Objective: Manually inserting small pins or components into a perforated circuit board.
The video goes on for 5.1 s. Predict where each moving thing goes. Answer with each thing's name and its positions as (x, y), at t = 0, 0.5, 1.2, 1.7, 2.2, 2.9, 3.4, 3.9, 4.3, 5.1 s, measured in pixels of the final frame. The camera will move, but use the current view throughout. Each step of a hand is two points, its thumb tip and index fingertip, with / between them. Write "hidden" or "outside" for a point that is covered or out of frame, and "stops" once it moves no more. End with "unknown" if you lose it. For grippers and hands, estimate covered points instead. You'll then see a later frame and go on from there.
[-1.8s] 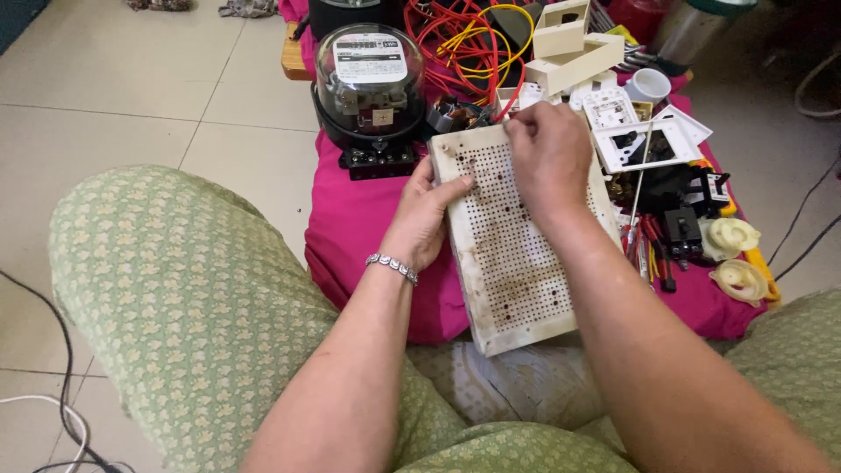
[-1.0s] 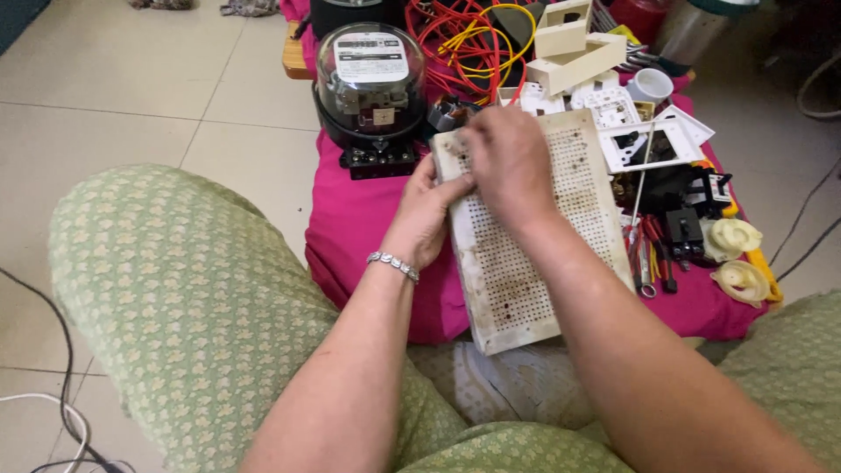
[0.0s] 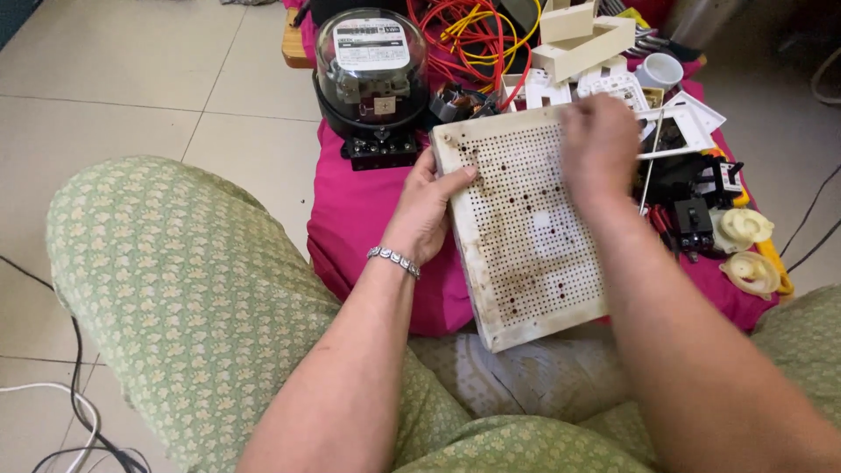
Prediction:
left hand: (477, 172)/(462, 149) (477, 162)/(465, 141) (434, 146)/(445, 142) (434, 148)/(449, 141) (433, 146)/(448, 138) (434, 146)/(447, 139) (436, 147)/(448, 142) (425, 147)/(445, 142) stops
right hand: (562, 110)/(566, 115) (517, 119)/(525, 118) (455, 136)/(459, 135) (451, 148)/(459, 151) (452, 137)/(460, 136) (435, 135)/(445, 132) (444, 138)/(452, 134) (441, 158)/(450, 154) (440, 156)/(449, 153) (450, 138)/(457, 138)

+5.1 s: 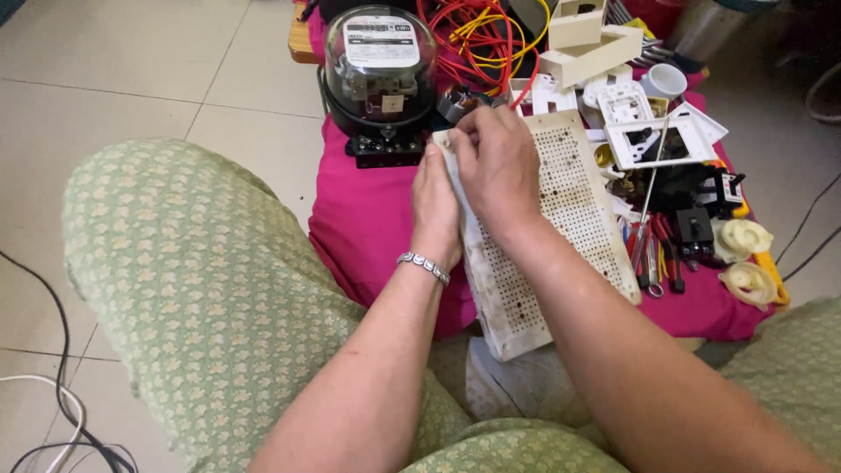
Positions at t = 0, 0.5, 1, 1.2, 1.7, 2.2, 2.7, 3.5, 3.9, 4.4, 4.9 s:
cream perforated plastic board: (537, 233) (521, 219) (527, 223) (533, 226) (535, 226) (536, 231) (542, 234) (534, 229) (538, 233) (534, 237) (524, 203)
small gray abrasive scrap: hidden (531, 128) hidden hidden hidden hidden (449, 140) (445, 141) (443, 141) hidden hidden
left hand: (432, 141)/(449, 139) (450, 134)/(451, 138) (416, 123)/(442, 140) (421, 128)/(447, 141) (430, 128)/(446, 126) (426, 132)/(445, 132) (431, 133)/(444, 134) (424, 131)/(440, 133) (425, 134)/(443, 138) (424, 136)/(443, 144) (386, 146)/(416, 156)
right hand: (454, 137)/(461, 136) (537, 125)/(537, 124) (513, 150)/(511, 139) (486, 138)/(483, 132) (441, 136)/(443, 129) (484, 116)/(485, 116) (458, 131)/(459, 128) (487, 131)/(493, 124) (452, 139)/(455, 137) (455, 135)/(461, 135) (624, 161)/(625, 162)

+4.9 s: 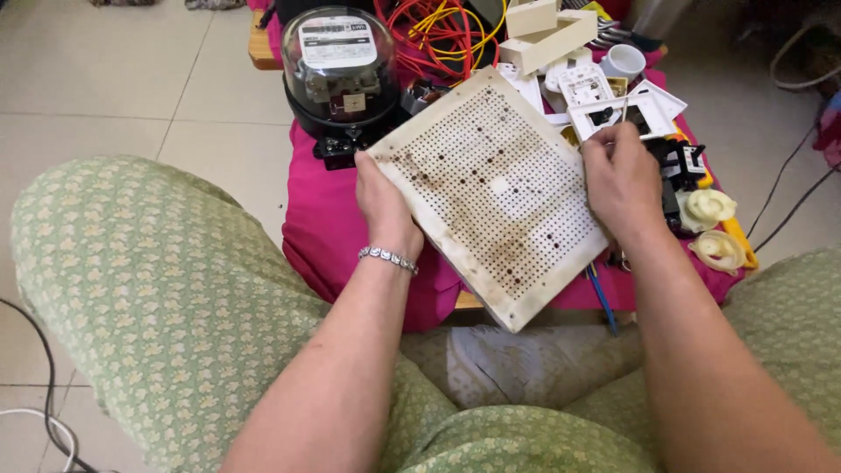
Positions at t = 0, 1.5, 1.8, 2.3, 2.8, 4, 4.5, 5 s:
cream perforated plastic board: (497, 193) (517, 204) (517, 203) (516, 203) (528, 208) (525, 202) stops
left hand: (357, 146)/(388, 155) (433, 162)/(426, 154) (431, 163)/(427, 156) (428, 165)/(423, 157) (444, 165)/(439, 155) (452, 175)/(433, 155) (447, 174)/(429, 151) (464, 190)/(435, 151)
right hand: (591, 146)/(593, 147) (450, 113)/(457, 110) (443, 108)/(454, 107) (438, 104)/(445, 104) (449, 100)/(455, 96) (448, 114)/(455, 112) (431, 137)/(440, 138) (459, 137)/(460, 124)

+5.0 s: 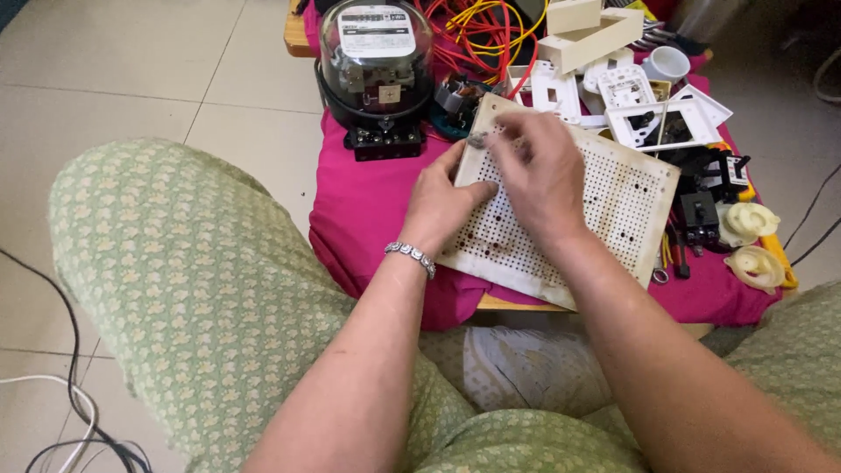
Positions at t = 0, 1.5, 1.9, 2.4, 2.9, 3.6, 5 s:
cream perforated plastic board: (557, 204) (555, 202) (553, 202) (555, 205) (555, 207) (557, 208) (540, 227)
small gray abrasive scrap: (478, 141) (464, 160) (462, 154) (478, 108) hidden hidden (641, 142)
left hand: (495, 188)/(466, 146) (487, 178)/(465, 145) (483, 180)/(468, 143) (485, 188)/(464, 149) (490, 191)/(465, 151) (492, 190)/(464, 152) (471, 139)/(441, 145)
right hand: (496, 133)/(498, 120) (479, 156)/(472, 154) (475, 157)/(478, 154) (487, 112)/(494, 118) (523, 113)/(531, 118) (607, 144)/(616, 153) (656, 135)/(659, 142)

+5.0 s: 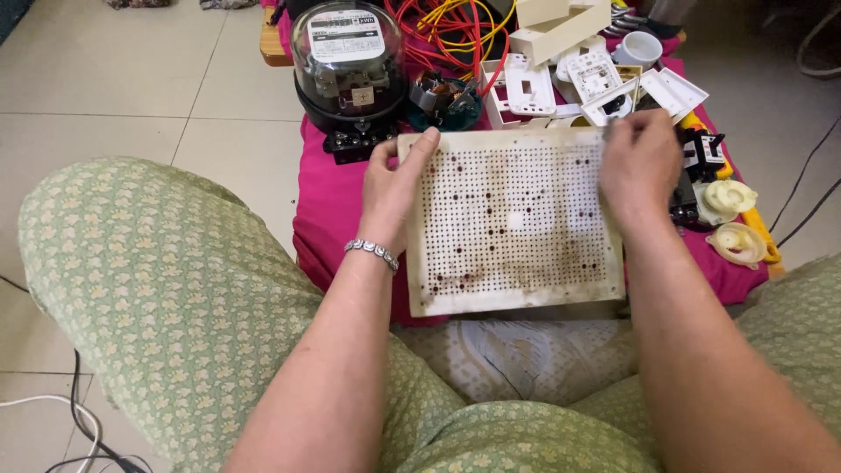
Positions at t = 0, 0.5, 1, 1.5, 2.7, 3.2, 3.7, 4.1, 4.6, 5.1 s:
left hand: (435, 138)/(412, 147) (423, 150)/(412, 149) (420, 158)/(409, 163) stops
right hand: (622, 122)/(627, 129) (523, 140)/(528, 148) (517, 142)/(524, 147) (541, 141)/(548, 144) (570, 145)/(572, 151) (546, 147)/(550, 148) (568, 147)/(572, 152) (565, 143)/(570, 148) (554, 143)/(564, 146) (532, 146)/(541, 149)

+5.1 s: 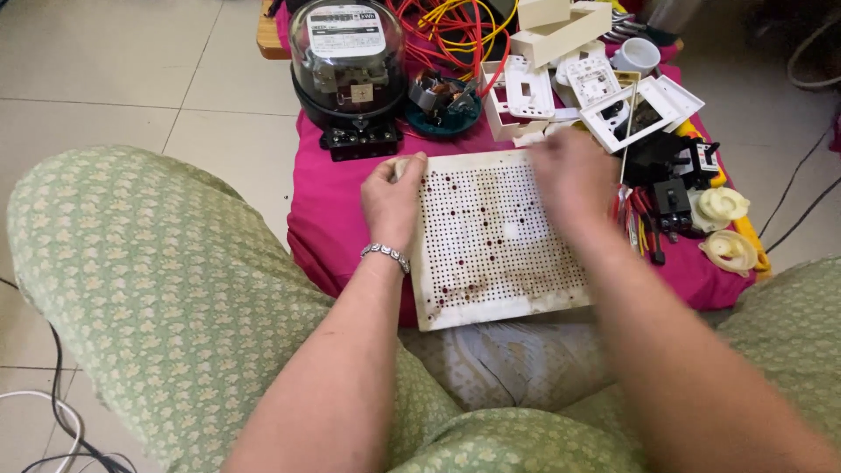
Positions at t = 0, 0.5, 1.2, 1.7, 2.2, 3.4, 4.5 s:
right hand: (537, 151)/(545, 155) (466, 163)/(470, 165) (500, 163)/(507, 169) (491, 160)/(499, 166) (500, 158)/(501, 164) (536, 160)/(538, 161) (543, 183)/(548, 183)

